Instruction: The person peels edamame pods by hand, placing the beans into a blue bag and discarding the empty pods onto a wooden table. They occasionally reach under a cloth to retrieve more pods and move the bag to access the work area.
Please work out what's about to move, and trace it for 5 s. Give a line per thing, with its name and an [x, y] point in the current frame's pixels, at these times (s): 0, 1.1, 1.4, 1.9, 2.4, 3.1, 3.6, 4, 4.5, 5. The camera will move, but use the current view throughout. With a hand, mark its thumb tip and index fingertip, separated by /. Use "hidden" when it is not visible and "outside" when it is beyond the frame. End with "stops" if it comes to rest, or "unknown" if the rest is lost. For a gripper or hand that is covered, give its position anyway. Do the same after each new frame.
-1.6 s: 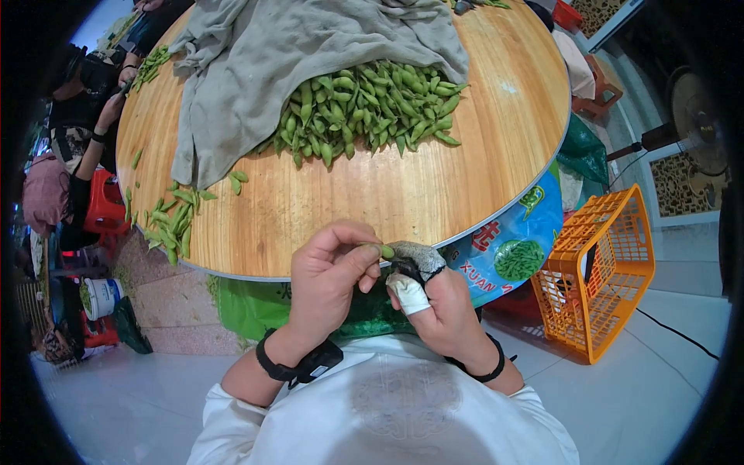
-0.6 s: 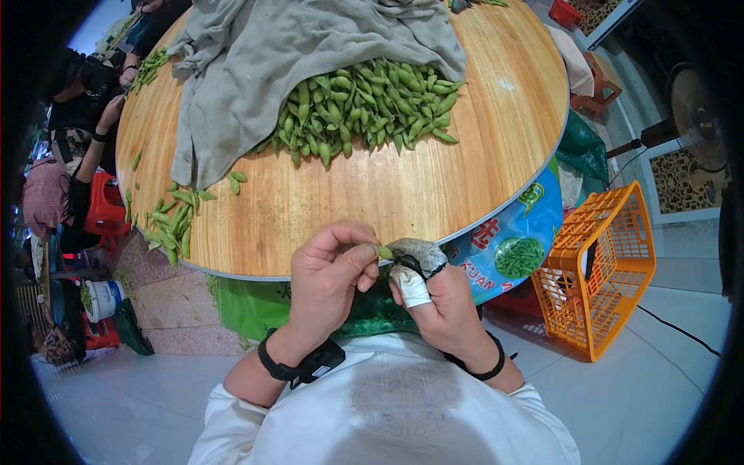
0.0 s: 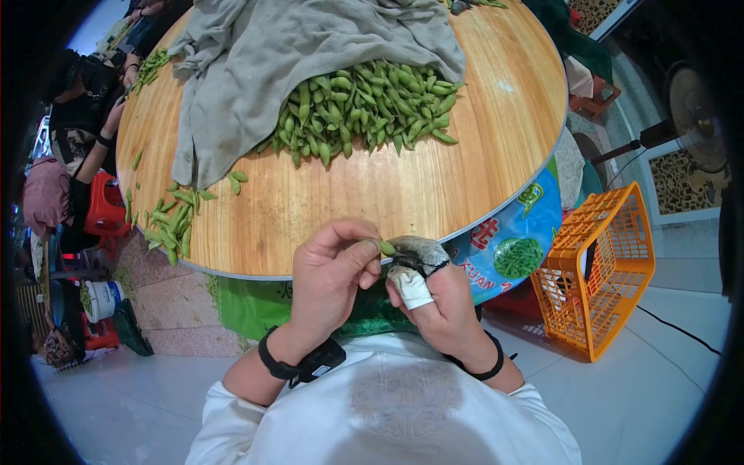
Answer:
green edamame pod: [386, 248] [386, 250] [387, 251] [394, 267] [394, 269] [388, 264] [395, 272] [395, 276] [404, 293] [405, 289]
left hand: [370, 242]/[374, 235] [369, 243]/[373, 236] [371, 246]/[371, 238] [371, 272]/[386, 265] [380, 269]/[383, 265] [372, 259]/[370, 255] [380, 266]/[383, 262] [381, 269]/[386, 267] [377, 291]/[397, 287] [385, 287]/[393, 283]
right hand: [402, 283]/[391, 261] [401, 270]/[388, 264] [400, 269]/[388, 261] [407, 267]/[396, 272] [403, 297]/[396, 277] [406, 296]/[401, 267] [409, 306]/[404, 277] [414, 301]/[403, 280] [419, 292]/[401, 292] [424, 302]/[411, 293]

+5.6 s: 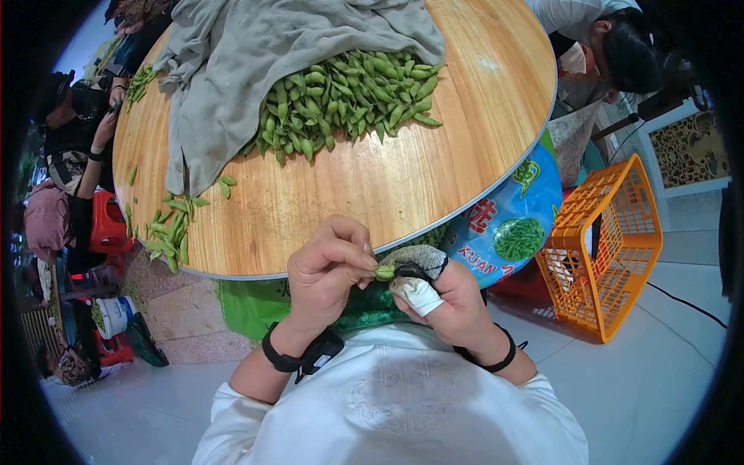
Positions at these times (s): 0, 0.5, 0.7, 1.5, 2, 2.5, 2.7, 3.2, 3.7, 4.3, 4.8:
green edamame pod: [385, 272] [399, 266] [333, 247] hidden hidden hidden hidden hidden hidden hidden hidden
green edamame pod: hidden hidden hidden hidden [293, 208] [326, 213] [330, 217] [334, 226] [344, 214] [347, 214] [345, 225]
left hand: [368, 264]/[365, 263] [375, 269]/[384, 265] [324, 262]/[326, 249] [274, 152]/[264, 153] [282, 179]/[283, 187] [309, 184]/[313, 189] [309, 187]/[316, 195] [316, 191]/[325, 201] [333, 208]/[340, 205] [337, 219]/[338, 212] [332, 212]/[338, 207]
right hand: [400, 290]/[389, 282] [400, 283]/[398, 263] [414, 288]/[411, 266] [402, 268]/[401, 253] [338, 235]/[333, 219] [344, 243]/[338, 235] [346, 242]/[342, 235] [355, 251]/[354, 261] [357, 244]/[353, 233] [366, 251]/[355, 233] [365, 246]/[360, 239]

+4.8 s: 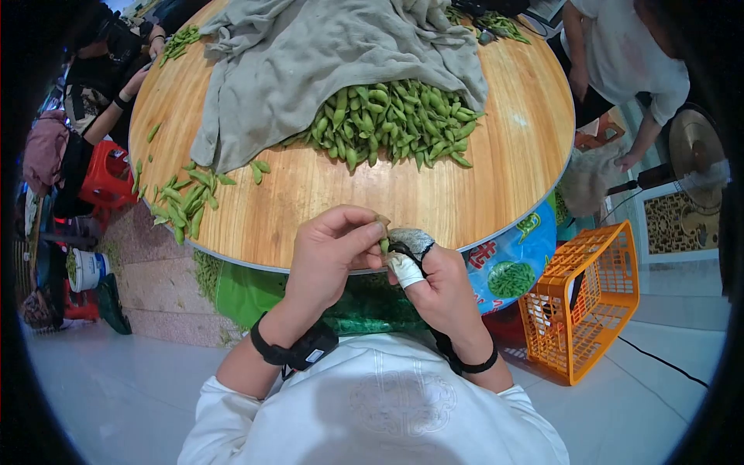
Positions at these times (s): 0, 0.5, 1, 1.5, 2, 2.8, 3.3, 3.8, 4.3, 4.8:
green edamame pod: [384, 238] [386, 243] [389, 246] [388, 250] [393, 237] [414, 229] [444, 235] [448, 254] [452, 274] [445, 275]
left hand: [376, 224]/[380, 221] [380, 231]/[388, 226] [383, 233]/[390, 229] [379, 232]/[388, 230] [384, 232]/[386, 228] [408, 224]/[408, 219] [427, 230]/[431, 221] [421, 259]/[425, 238] [437, 278]/[440, 271] [439, 288]/[439, 274]
right hand: [398, 261]/[393, 253] [398, 263]/[393, 264] [403, 263]/[398, 262] [401, 273]/[396, 270] [397, 264]/[402, 257] [426, 249]/[426, 246] [466, 256]/[460, 254] [456, 258]/[455, 254] [460, 259]/[455, 264] [458, 258]/[451, 261]

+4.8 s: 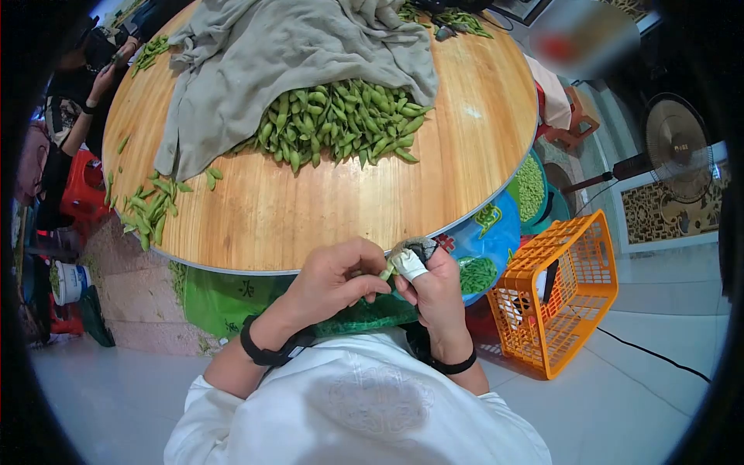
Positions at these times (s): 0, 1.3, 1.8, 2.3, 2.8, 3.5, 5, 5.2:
green edamame pod: [387, 271] [205, 224] hidden hidden hidden hidden hidden hidden
left hand: [381, 285]/[380, 270] [198, 234]/[202, 221] unknown
right hand: [400, 253]/[393, 257] [475, 241]/[484, 224] [550, 103]/[546, 111] unknown

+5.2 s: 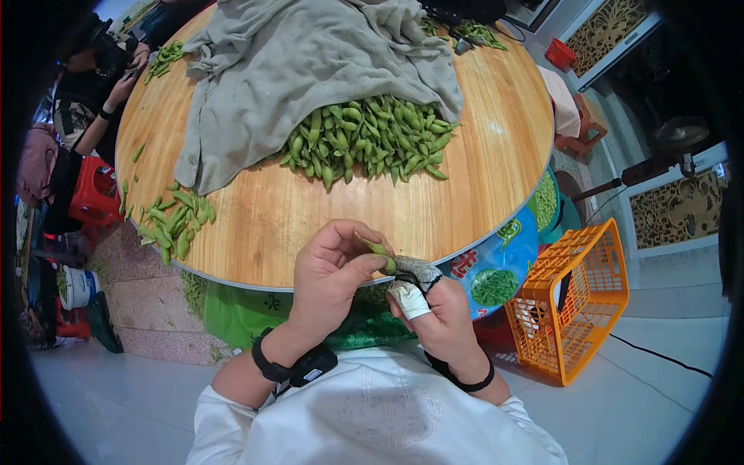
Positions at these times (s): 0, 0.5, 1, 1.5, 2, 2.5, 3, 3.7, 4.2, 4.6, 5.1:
green edamame pod: [381, 255] [399, 256] [422, 270] [413, 284] [411, 307] [406, 298] [401, 291] [406, 313] [409, 323] [405, 302] [221, 218]
left hand: [382, 262]/[372, 239] [403, 268]/[403, 241] [414, 284]/[421, 264] [402, 268]/[404, 264] [401, 290]/[403, 289] [408, 293]/[406, 275] [398, 296]/[394, 271] [411, 310]/[406, 287] [411, 307]/[415, 295] [396, 310]/[397, 293] [314, 188]/[332, 170]
right hand: [399, 290]/[393, 293] [409, 283]/[406, 273] [434, 289]/[426, 291] [423, 304]/[423, 297] [424, 309]/[414, 320] [417, 304]/[416, 293] [414, 310]/[413, 291] [419, 293]/[413, 301] [428, 302]/[425, 306] [426, 305]/[421, 298] [413, 304]/[406, 305]

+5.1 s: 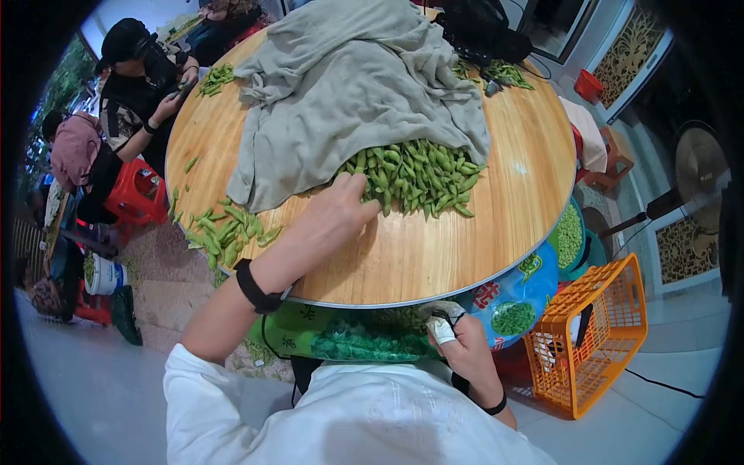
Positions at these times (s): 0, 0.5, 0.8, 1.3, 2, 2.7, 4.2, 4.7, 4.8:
green edamame pod: hidden [409, 285] [417, 293] [420, 293] [429, 293] [415, 312] hidden hidden hidden
left hand: [357, 218]/[373, 204] [395, 287]/[406, 273] [412, 298]/[415, 289] [412, 288]/[416, 282] [430, 304]/[430, 284] [406, 309]/[410, 296] [412, 283]/[412, 280] [402, 281]/[406, 277] [402, 282]/[405, 277]
right hand: [434, 325]/[428, 325] [438, 308]/[430, 287] [422, 316]/[419, 305] [424, 317]/[421, 312] [433, 314]/[434, 299] [428, 301]/[427, 308] [425, 298]/[427, 281] [415, 316]/[412, 309] [416, 318]/[412, 311]

